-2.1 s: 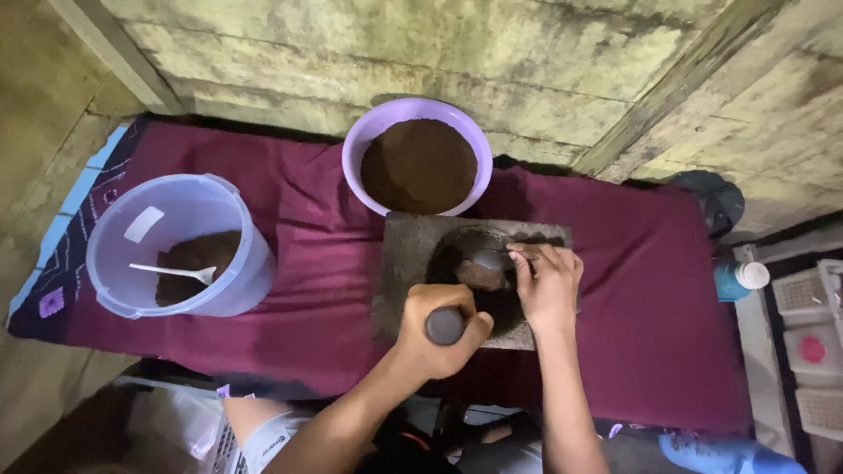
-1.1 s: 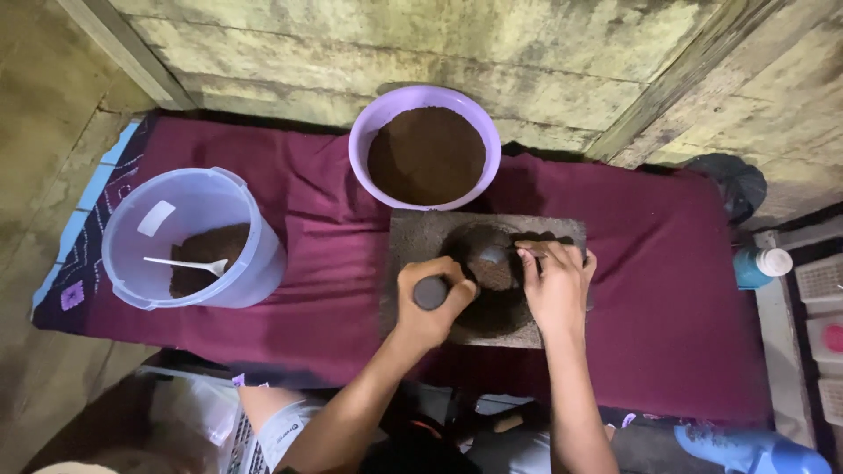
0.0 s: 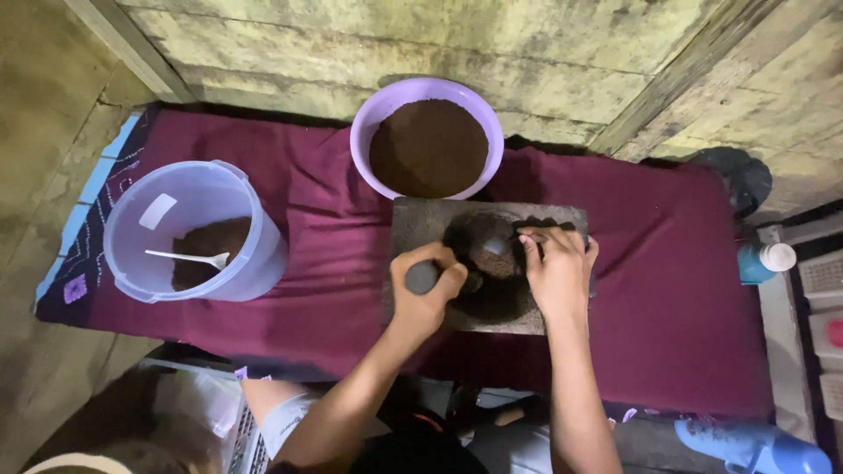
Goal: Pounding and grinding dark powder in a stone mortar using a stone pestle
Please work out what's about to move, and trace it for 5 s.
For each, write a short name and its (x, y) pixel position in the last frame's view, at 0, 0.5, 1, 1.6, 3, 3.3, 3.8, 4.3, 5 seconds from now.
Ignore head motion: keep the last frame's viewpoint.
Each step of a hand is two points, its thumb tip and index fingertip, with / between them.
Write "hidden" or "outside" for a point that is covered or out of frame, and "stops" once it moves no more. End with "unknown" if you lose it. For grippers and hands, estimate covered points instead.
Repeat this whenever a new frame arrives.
dark stone pestle: (436, 278) (445, 294) (453, 289) (448, 288) (454, 284) (448, 279) (457, 283) (445, 274) (460, 280)
left hand: (460, 264)/(449, 288) (479, 282)/(463, 310) (488, 278)/(469, 303) (485, 273)/(467, 301) (491, 282)/(471, 306) (480, 265)/(469, 287) (488, 266)/(481, 286) (467, 259)/(461, 280) (488, 267)/(480, 286)

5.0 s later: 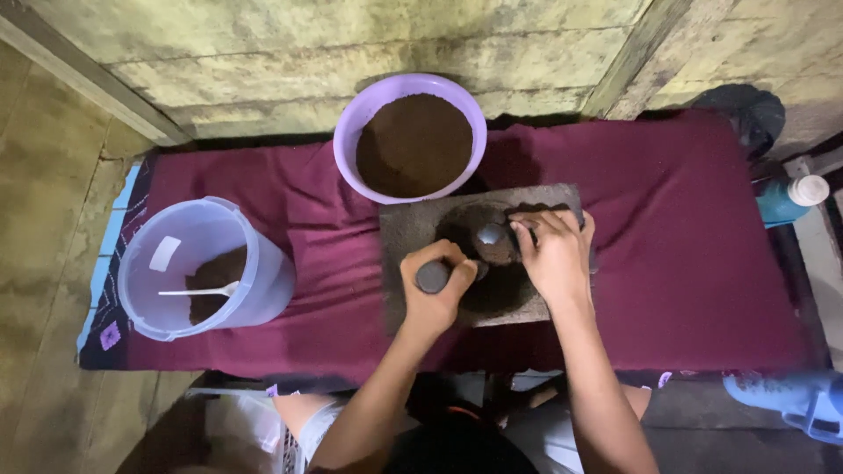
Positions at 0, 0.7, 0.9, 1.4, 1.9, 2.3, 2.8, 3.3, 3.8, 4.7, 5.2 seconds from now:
dark stone pestle: (444, 275) (425, 291) (445, 293) (436, 291) (427, 287) (439, 281) (452, 286) (444, 282) (429, 278) (424, 299) (405, 272)
metal spoon: (504, 232) (505, 226) (503, 225) (502, 224) (501, 224) (503, 225) (505, 227) (507, 214) (497, 230) stops
left hand: (470, 258)/(464, 279) (453, 279)/(443, 301) (475, 281)/(466, 295) (467, 282)/(454, 300) (458, 280)/(442, 300) (475, 271)/(460, 292) (483, 269)/(474, 294) (470, 266)/(464, 291) (454, 266)/(447, 289) (456, 287)/(446, 307) (439, 254)/(424, 284)

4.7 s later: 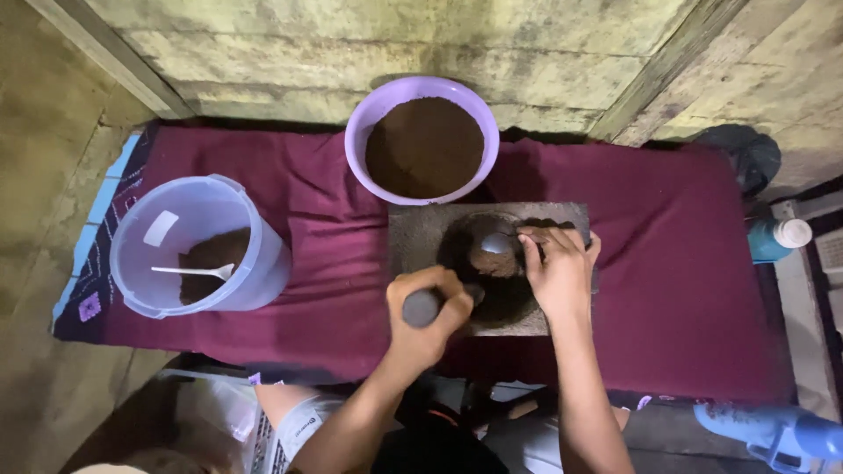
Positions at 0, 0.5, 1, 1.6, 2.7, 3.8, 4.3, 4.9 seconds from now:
dark stone pestle: (436, 303) (421, 275) (448, 264) (447, 277) (440, 274) (443, 268) (434, 271) (448, 279)
left hand: (469, 294)/(457, 313) (456, 261)/(440, 289) (491, 258)/(473, 281) (493, 269)/(469, 295) (478, 265)/(459, 290) (484, 261)/(465, 286) (476, 261)/(459, 285) (486, 275)/(469, 298)

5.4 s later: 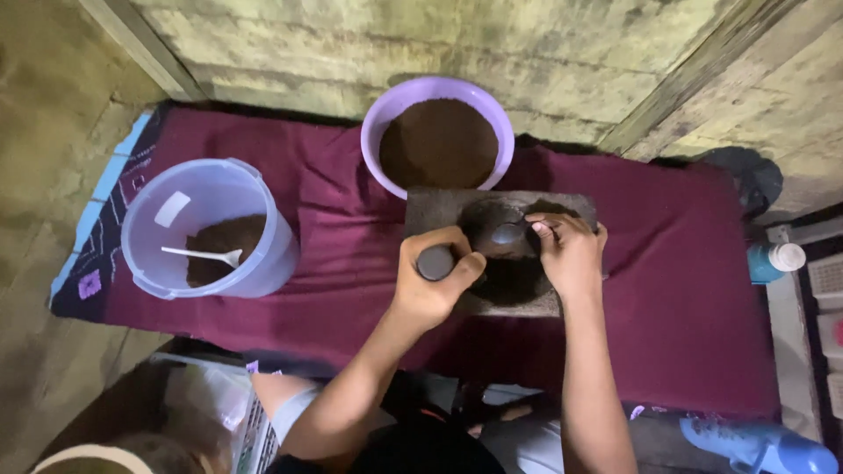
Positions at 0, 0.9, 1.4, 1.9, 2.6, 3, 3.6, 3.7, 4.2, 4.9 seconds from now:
dark stone pestle: (445, 266) (468, 299) (453, 281) (464, 250) (461, 263) (464, 273) (457, 263) (460, 269) (462, 266) (493, 248)
left hand: (478, 251)/(465, 278) (503, 288)/(485, 314) (484, 273)/(473, 293) (492, 237)/(479, 259) (489, 243)/(480, 272) (502, 260)/(489, 281) (479, 243)/(472, 271) (483, 251)/(477, 277) (496, 245)/(486, 272) (526, 232)/(515, 255)
right hand: (534, 223)/(530, 223) (535, 226)/(531, 225) (531, 220)/(530, 226) (535, 225)/(534, 232) (532, 241)/(535, 245) (533, 235)/(535, 241) (534, 231)/(534, 227) stops

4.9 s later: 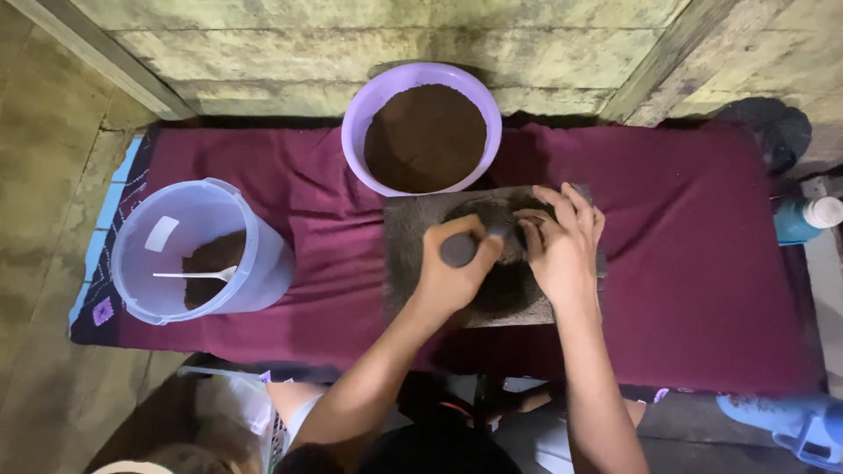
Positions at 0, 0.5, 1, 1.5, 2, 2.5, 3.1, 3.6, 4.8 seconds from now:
dark stone pestle: (461, 254) (410, 252) (411, 292) (416, 288) (424, 279) (442, 266) (454, 284) (449, 289) (433, 294)
left hand: (495, 234)/(485, 259) (452, 231)/(436, 268) (455, 273)/(439, 306) (454, 271)/(441, 298) (461, 266)/(446, 293) (475, 247)/(465, 276) (487, 274)/(468, 300) (480, 276)/(467, 306) (470, 283)/(454, 307)

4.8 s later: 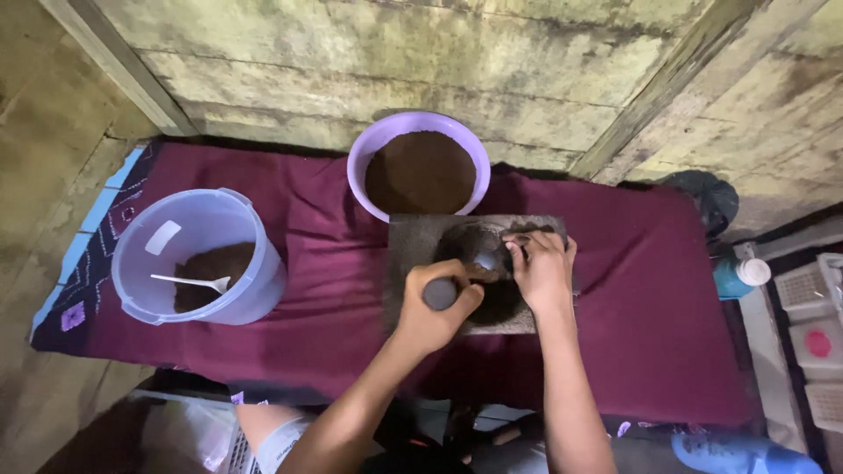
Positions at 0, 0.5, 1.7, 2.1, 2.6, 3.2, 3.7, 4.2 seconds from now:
dark stone pestle: (445, 292) (433, 282) (425, 286) (433, 276) (445, 281) (446, 284) (435, 289) (439, 285)
left hand: (477, 285)/(463, 304) (459, 268)/(452, 292) (457, 274)/(444, 299) (456, 259)/(451, 282) (473, 268)/(462, 288) (473, 265)/(467, 287) (462, 274)/(454, 297) (469, 271)/(460, 293)

